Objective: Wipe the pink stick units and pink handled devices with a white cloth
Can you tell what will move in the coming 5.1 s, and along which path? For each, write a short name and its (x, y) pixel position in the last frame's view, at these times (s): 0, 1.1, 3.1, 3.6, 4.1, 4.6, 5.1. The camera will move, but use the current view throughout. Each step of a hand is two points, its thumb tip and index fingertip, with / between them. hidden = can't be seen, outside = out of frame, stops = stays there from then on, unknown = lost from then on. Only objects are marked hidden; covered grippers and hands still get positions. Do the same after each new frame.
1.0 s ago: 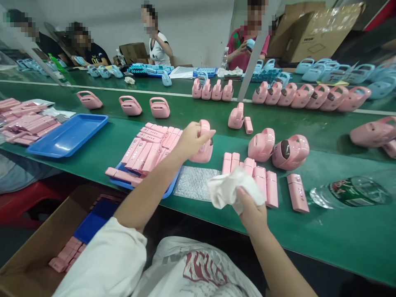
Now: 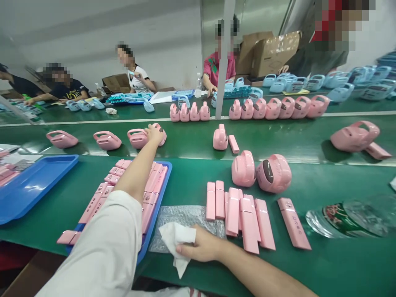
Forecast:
white cloth: (176, 243) (180, 246) (179, 244) (217, 228) (207, 227) (221, 201) (193, 216)
pink handled device: (159, 135) (183, 149) stops
pink handled device: (138, 139) (138, 139) hidden (164, 236) (177, 258) (181, 230) (174, 226)
pink stick unit: hidden (211, 178) (191, 144) stops
left hand: (170, 132)/(166, 128) (210, 192)/(214, 158) unknown
right hand: (179, 252)/(185, 251) (176, 255)/(184, 261) (176, 254)/(178, 254) (215, 216)/(211, 208) (204, 215)/(204, 201) (215, 203)/(213, 197) (186, 242)/(181, 212)

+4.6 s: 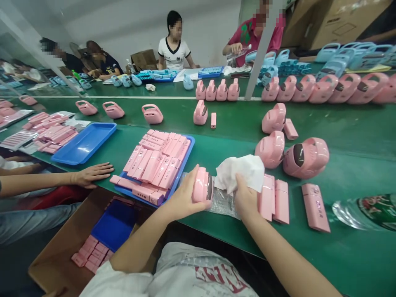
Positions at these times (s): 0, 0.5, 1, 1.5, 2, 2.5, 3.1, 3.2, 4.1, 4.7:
white cloth: (240, 172) (213, 178) (212, 186) (221, 182) (243, 171) (244, 177) (248, 178) (248, 177) (252, 174) (240, 196)
pink handled device: (202, 186) (196, 181) (195, 179) (202, 180) (221, 170) (215, 170) (215, 173) (215, 171) (214, 167) (210, 163)
left hand: (209, 204)/(200, 167) (201, 181)/(198, 162) (199, 176)/(199, 163) (196, 175)/(199, 158) (205, 170)/(216, 158) (202, 167)/(214, 159) (196, 161)/(214, 161) (202, 157)/(218, 154) (200, 159)/(214, 157) (206, 158)/(217, 153)
right hand: (234, 172)/(231, 169) (205, 196)/(202, 174) (202, 195)/(197, 177) (217, 184)/(212, 172) (246, 173)/(229, 163) (237, 174)/(229, 166) (235, 184)/(233, 171) (236, 178)/(239, 167) (243, 177)/(245, 162) (217, 186)/(229, 164)

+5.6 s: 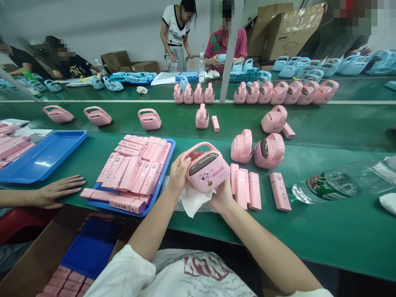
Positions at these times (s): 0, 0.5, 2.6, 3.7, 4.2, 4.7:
white cloth: (195, 199) (204, 203) (195, 192) (196, 198) (197, 192) (198, 187)
pink handled device: (207, 168) (207, 171) hidden (151, 104) stops
pink stick unit: hidden hidden (209, 168) (132, 102) (138, 106) (144, 110)
left hand: (192, 157)/(197, 153) (198, 149)/(202, 151) unknown
right hand: (222, 164)/(205, 163) (208, 169)/(199, 173) (189, 193)/(192, 201) (188, 190)/(193, 201) (191, 186)/(190, 193) (198, 180)/(194, 178)

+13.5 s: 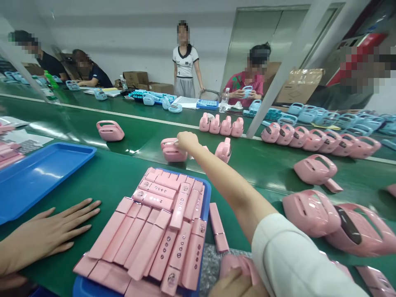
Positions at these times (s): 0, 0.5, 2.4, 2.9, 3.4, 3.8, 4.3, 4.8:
white cloth: hidden (278, 205) (336, 274) (278, 255) (344, 243) (347, 265) (361, 266) (367, 275)
pink handled device: (238, 271) outside (304, 285) (283, 241) (301, 268) outside outside outside
pink handled device: (174, 150) (264, 208) (267, 210) stops
left hand: (101, 251)/(127, 241) outside/(255, 290) (294, 268)/(277, 240) (330, 279)/(298, 224) unknown
right hand: (176, 145)/(180, 143) (253, 184)/(256, 184) outside/(326, 279) (285, 285)/(271, 258) (368, 256)/(320, 223) (368, 266)/(342, 251) (384, 291)/(347, 265) outside/(341, 276)

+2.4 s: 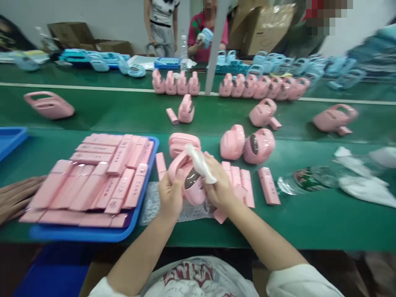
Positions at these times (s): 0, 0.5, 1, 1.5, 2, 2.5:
white cloth: (200, 164) (187, 171) (226, 151) (226, 163) (222, 159) (214, 159)
pink handled device: (189, 179) (183, 159) (190, 171) (198, 183) (199, 183) (196, 189)
left hand: (178, 169)/(181, 160) (212, 174)/(203, 149) unknown
right hand: (201, 185)/(191, 168) (187, 185)/(182, 174) (234, 153)/(218, 144) (233, 159)/(226, 157) (227, 166)/(219, 161) (214, 197)/(207, 166)

